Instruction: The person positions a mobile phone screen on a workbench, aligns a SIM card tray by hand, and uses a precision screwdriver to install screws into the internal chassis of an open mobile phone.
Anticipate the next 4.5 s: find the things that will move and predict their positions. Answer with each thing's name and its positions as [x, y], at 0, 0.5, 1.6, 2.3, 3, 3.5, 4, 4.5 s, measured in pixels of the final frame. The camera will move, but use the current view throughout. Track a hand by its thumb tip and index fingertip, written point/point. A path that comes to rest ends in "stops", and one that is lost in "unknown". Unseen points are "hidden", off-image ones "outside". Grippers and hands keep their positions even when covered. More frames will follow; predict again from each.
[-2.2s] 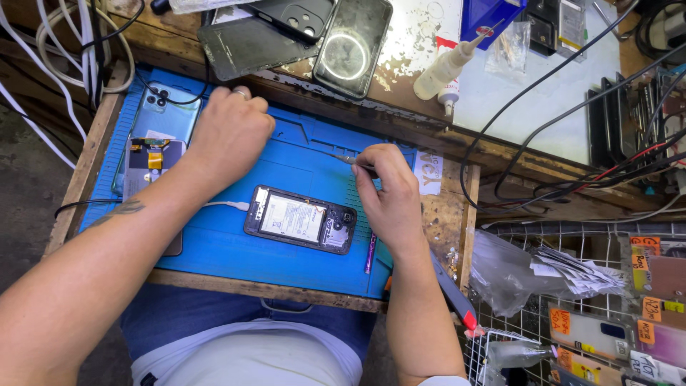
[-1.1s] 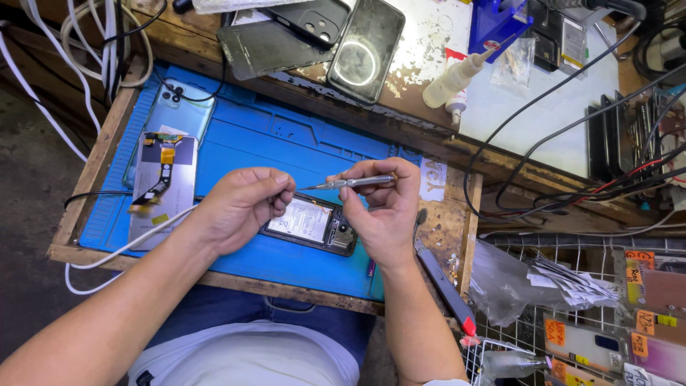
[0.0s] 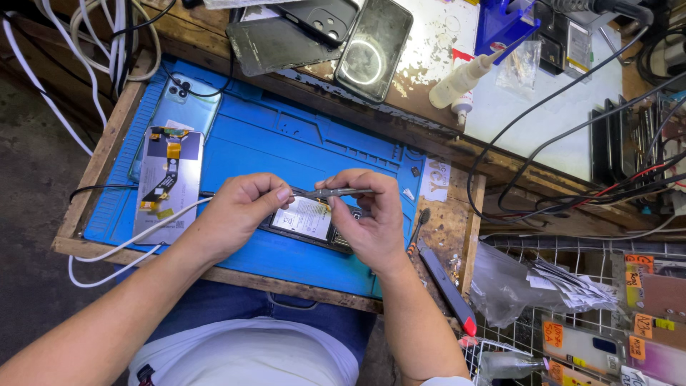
silver precision screwdriver: [336, 192] [293, 214] hidden hidden hidden hidden hidden hidden
left hand: [293, 192]/[297, 202] [263, 233]/[268, 221] [280, 274]/[272, 233] [282, 272]/[273, 235] stops
right hand: [330, 202]/[354, 183] [289, 224]/[287, 207] [261, 216]/[278, 214] [276, 231]/[276, 220] [278, 226]/[283, 216] [273, 222]/[287, 217] [273, 226]/[280, 218] [274, 227]/[272, 216]

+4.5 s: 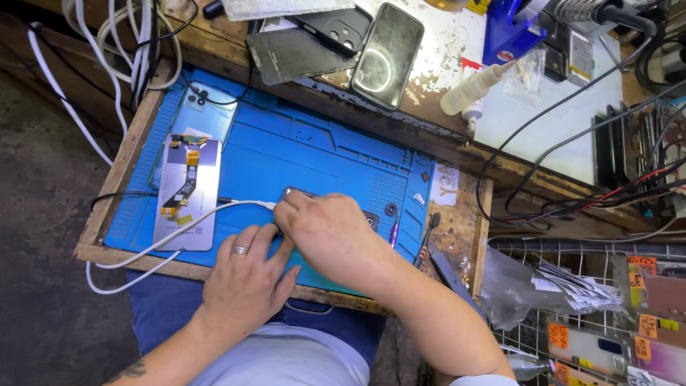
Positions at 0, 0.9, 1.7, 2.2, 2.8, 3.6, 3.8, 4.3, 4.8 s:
silver precision screwdriver: hidden [393, 170] [386, 173] [382, 176] [379, 176] [377, 173] stops
left hand: [295, 272]/[289, 237] [292, 154]/[295, 138] [310, 146]/[310, 142] [311, 142]/[301, 148] [314, 143]/[305, 139] [323, 122]/[312, 125] [325, 116]/[313, 121] [325, 117]/[320, 123] [327, 130]/[320, 125]
right hand: [293, 232]/[291, 222] [392, 172]/[399, 169] [381, 174]/[391, 171] [377, 178]/[386, 174] [375, 178]/[383, 174] [371, 175]/[380, 171] [378, 169]/[385, 166] [378, 169]/[386, 165] [373, 172]/[380, 167]

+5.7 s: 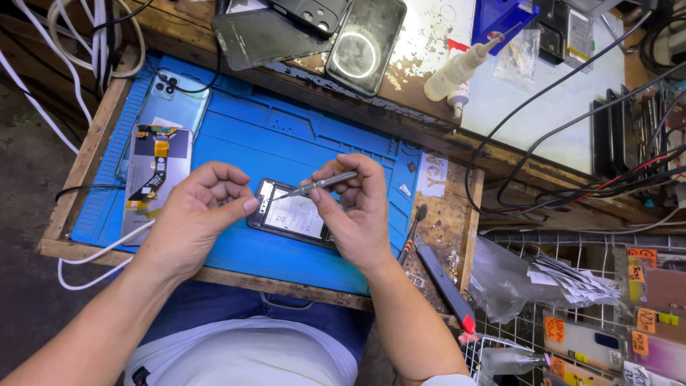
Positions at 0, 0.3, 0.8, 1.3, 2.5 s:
silver precision screwdriver: [317, 184] [311, 193] [305, 197] [359, 167] [359, 167]
left hand: [255, 201]/[250, 181] [251, 207]/[254, 192] [252, 207]/[258, 193] [256, 153]/[252, 136] [266, 131]/[256, 134]
right hand: [313, 194]/[338, 158] [307, 203]/[330, 167] [303, 209]/[324, 172] [357, 174]/[393, 147] [353, 175]/[387, 148]

